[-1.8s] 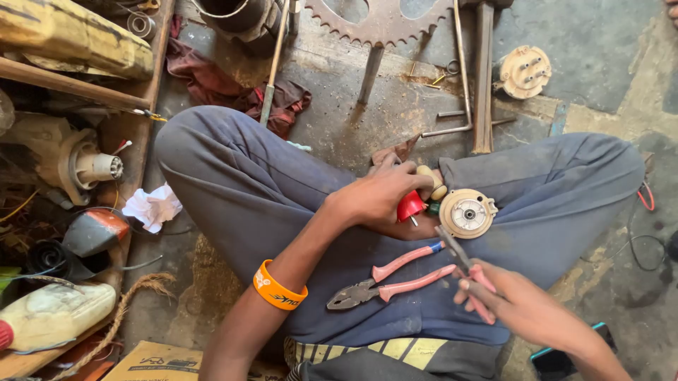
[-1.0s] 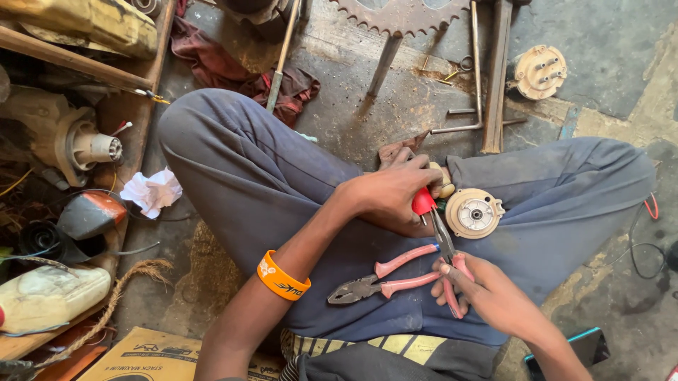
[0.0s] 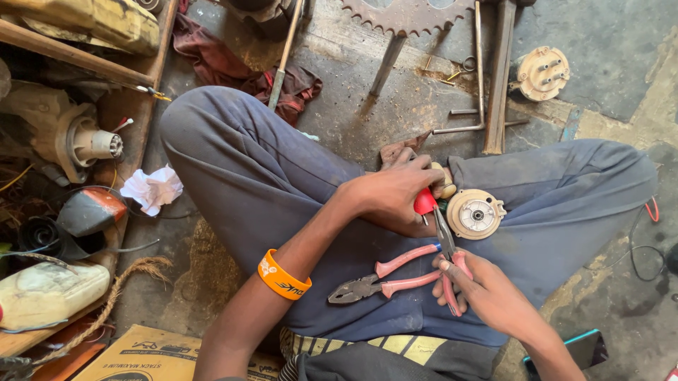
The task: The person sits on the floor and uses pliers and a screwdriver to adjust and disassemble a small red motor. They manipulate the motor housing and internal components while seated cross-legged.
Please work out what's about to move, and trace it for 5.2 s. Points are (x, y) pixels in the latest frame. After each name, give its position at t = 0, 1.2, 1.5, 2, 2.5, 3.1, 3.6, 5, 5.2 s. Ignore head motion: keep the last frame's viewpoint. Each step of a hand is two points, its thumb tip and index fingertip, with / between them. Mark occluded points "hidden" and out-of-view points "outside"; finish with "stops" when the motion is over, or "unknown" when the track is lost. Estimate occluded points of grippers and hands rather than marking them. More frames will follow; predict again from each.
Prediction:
pink-handled needle-nose pliers: (449, 254) (463, 244) (467, 239) (482, 243) (488, 240) (486, 261) (478, 256) (451, 253) (451, 252)
left hand: (430, 236)/(432, 196) (427, 203)/(427, 181) (428, 222)/(419, 185) (433, 220)/(423, 191) (431, 201)/(443, 185) (430, 222)/(432, 171) (432, 237)/(433, 182) (436, 233)/(432, 182) (435, 232)/(434, 182)
right hand: (443, 262)/(444, 282) (445, 284)/(476, 273) (449, 282)/(480, 267) (472, 287)/(495, 277) (485, 287)/(511, 265) (480, 270)/(461, 276) (470, 267)/(452, 268) (452, 265)/(444, 277) (452, 262)/(444, 276)

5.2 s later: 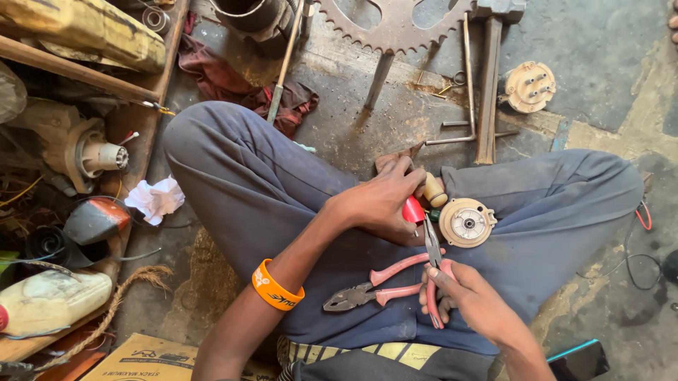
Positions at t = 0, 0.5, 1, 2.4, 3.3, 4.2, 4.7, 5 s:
red cylindrical motor: (412, 210) (418, 208) (420, 212) (423, 214) (427, 218) (426, 225) (408, 214) (400, 193)
pink-handled needle-nose pliers: (434, 260) (443, 260) (462, 261) (454, 262) (463, 255) (470, 266) (441, 290) (447, 310)
left hand: (418, 240)/(417, 193) (420, 240)/(419, 184) (421, 232)/(416, 189) (429, 245)/(429, 196) (435, 236)/(427, 187) (434, 242)/(432, 188) (403, 244)/(420, 207) (397, 215)/(405, 179)
right hand: (435, 270)/(428, 285) (437, 271)/(439, 292) (455, 263)/(452, 283) (453, 267)/(453, 292) (449, 290)/(478, 283) (465, 278)/(470, 287) (441, 294)/(449, 281) (468, 270)/(489, 233)

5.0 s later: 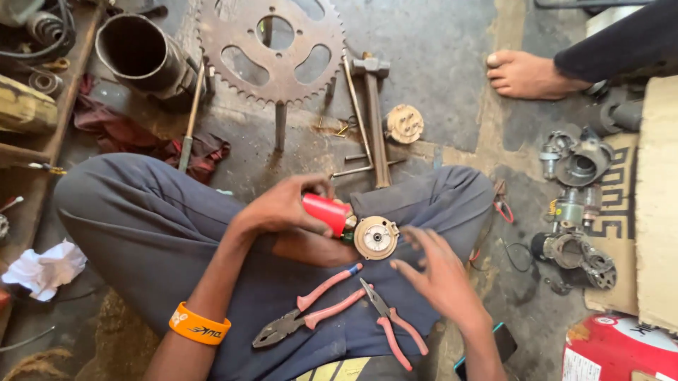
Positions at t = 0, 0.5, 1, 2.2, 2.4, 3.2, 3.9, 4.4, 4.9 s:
red cylindrical motor: (324, 213) (322, 183) (317, 176) (307, 178) (307, 177) (312, 177) (314, 178) (316, 180) (323, 181)
round beige motor end housing: (376, 237) (387, 235) (405, 171) (373, 173) (371, 171) (364, 177) (360, 177) (354, 185) (361, 187)
left hand: (324, 232)/(327, 199) (321, 191)/(323, 172) (317, 175)/(319, 166) (305, 164)/(307, 164) (304, 163)/(307, 163) (310, 166)/(312, 164) (313, 166)/(312, 166) (317, 167)/(313, 169) (305, 164)/(315, 174)
right hand: (395, 268)/(405, 232) (374, 254)/(400, 220) (412, 190)/(391, 157) (355, 190)/(380, 145) (365, 187)/(379, 145) (375, 175)/(363, 154) (366, 182)/(363, 154) (367, 171)/(353, 158) (373, 172)/(349, 163)

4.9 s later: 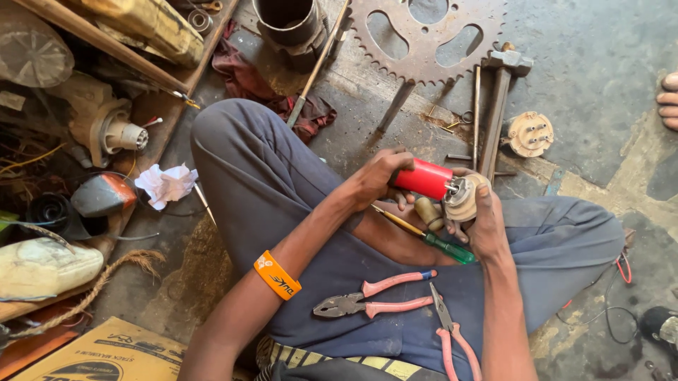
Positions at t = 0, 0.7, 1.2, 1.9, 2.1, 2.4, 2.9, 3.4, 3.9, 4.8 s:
round beige motor end housing: (464, 197) (461, 204) (457, 203) (452, 203) (453, 201) (452, 201) (455, 202) (452, 205) (452, 205) (446, 200)
left hand: (413, 156)/(415, 168) (415, 161)/(406, 151) (427, 167)/(423, 173) (423, 165)/(420, 173) (425, 166)/(419, 172) (424, 165)/(417, 173) (429, 168)/(419, 173) (427, 169)/(419, 172) (426, 171)/(421, 173) (418, 164)/(410, 173)
right hand: (488, 185)/(454, 167) (490, 193)/(458, 178) (472, 203)/(452, 181) (459, 201)/(452, 178) (459, 199)/(453, 179) (450, 202)/(454, 179) (453, 209)/(458, 178) (443, 215)/(459, 180) (441, 215)/(460, 180) (441, 202)/(451, 178)

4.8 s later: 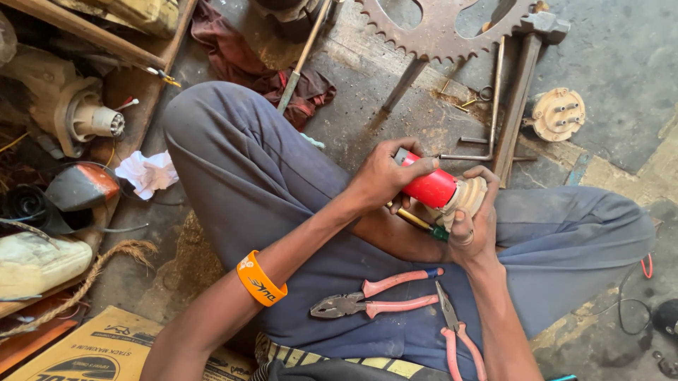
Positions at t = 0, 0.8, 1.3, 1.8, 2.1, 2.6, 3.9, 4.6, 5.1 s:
red cylindrical motor: (428, 183) (426, 190) (423, 189) (420, 191) (420, 190) (421, 191) (414, 188) (460, 258) (463, 325)
round beige motor end housing: (464, 202) (459, 213) (452, 212) (448, 214) (448, 214) (448, 219) (440, 213) (518, 278) (525, 349)
left hand: (435, 161)/(424, 168) (428, 165)/(428, 171) (430, 166)/(425, 173) (427, 167)/(421, 173) (427, 170)/(421, 174) (427, 171)/(421, 170) (422, 170)/(416, 161) (459, 275)/(466, 243) (475, 358)/(488, 310)
right hand: (459, 210)/(472, 172) (477, 198)/(463, 177) (471, 197)/(455, 181) (467, 195)/(453, 178) (472, 195)/(448, 178) (478, 194)/(448, 182) (468, 199)/(446, 187) (503, 307)/(526, 225) outside/(512, 301)

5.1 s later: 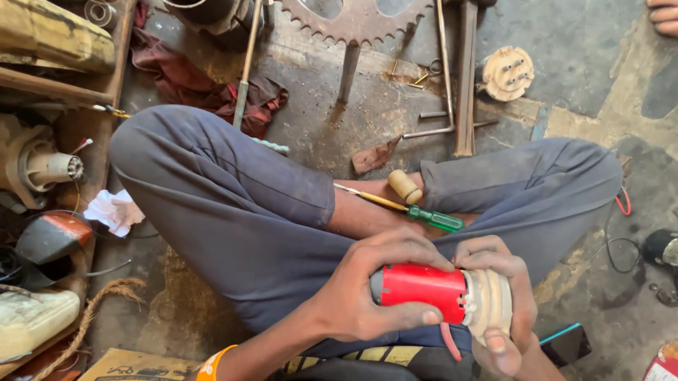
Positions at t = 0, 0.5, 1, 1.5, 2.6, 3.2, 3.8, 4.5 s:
red cylindrical motor: (420, 292) (414, 311) (401, 292) (385, 280) (366, 257) (362, 257) (359, 256) (354, 249)
round beige motor end housing: (488, 304) (479, 321) (445, 304) (422, 294) (402, 266) (399, 268) (394, 266) (392, 247)
left hand: (433, 322)/(442, 273) (430, 342)/(441, 293) (413, 303)/(422, 273) (395, 290)/(405, 266) (375, 260)/(384, 249) (370, 262)/(382, 248) (367, 257)/(380, 245) (354, 237)/(378, 229)
right hand: (491, 335)/(473, 259) (499, 329)/(450, 264) (450, 291)/(419, 270) (427, 282)/(402, 261) (405, 252)/(384, 234) (403, 254)/(382, 228) (395, 253)/(376, 227) (372, 232)/(370, 183)

